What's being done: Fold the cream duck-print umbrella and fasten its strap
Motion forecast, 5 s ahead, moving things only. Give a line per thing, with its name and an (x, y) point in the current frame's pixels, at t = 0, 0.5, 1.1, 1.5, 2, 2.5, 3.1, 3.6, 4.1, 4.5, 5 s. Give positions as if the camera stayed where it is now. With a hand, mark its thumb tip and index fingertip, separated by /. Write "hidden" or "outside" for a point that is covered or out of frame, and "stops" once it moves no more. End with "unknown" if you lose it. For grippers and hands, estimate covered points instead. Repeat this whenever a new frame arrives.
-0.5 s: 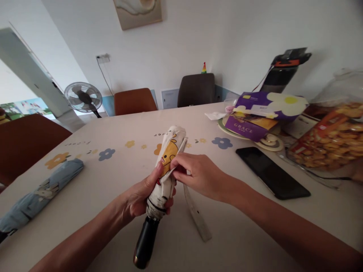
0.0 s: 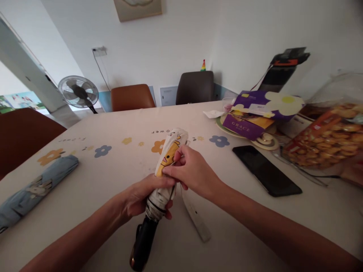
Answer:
cream duck-print folding umbrella: (163, 189) (146, 171) (136, 163) (137, 160) (136, 158) (141, 159) (151, 166) (154, 174) (163, 180) (161, 183) (160, 183)
left hand: (174, 180)/(174, 186) (154, 176)/(161, 174) (146, 163)/(151, 163) (148, 161)/(148, 161) (148, 161)/(149, 159) (151, 167)/(150, 159) (146, 165)/(138, 142) (155, 175)/(156, 173) (170, 188)/(166, 176) (164, 191)/(164, 178) (161, 188)/(167, 184)
right hand: (165, 169)/(176, 161) (168, 171)/(166, 161) (191, 170)/(196, 181) (193, 172)/(189, 180) (194, 176)/(186, 185) (177, 189)/(180, 203) (151, 207)/(151, 226) (154, 184)/(151, 195) (170, 184)/(170, 187) (169, 186)/(165, 182) (171, 185)/(171, 192)

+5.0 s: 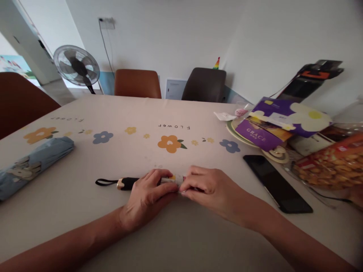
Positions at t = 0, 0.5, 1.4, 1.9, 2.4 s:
left hand: (172, 191)/(178, 186) (173, 192)/(175, 182) (172, 191)/(174, 187) (172, 191)/(179, 184) (170, 189)/(169, 175)
right hand: (186, 190)/(184, 197) (184, 190)/(180, 197) (181, 180)/(176, 183) (183, 169)/(181, 171) (174, 211)/(172, 177)

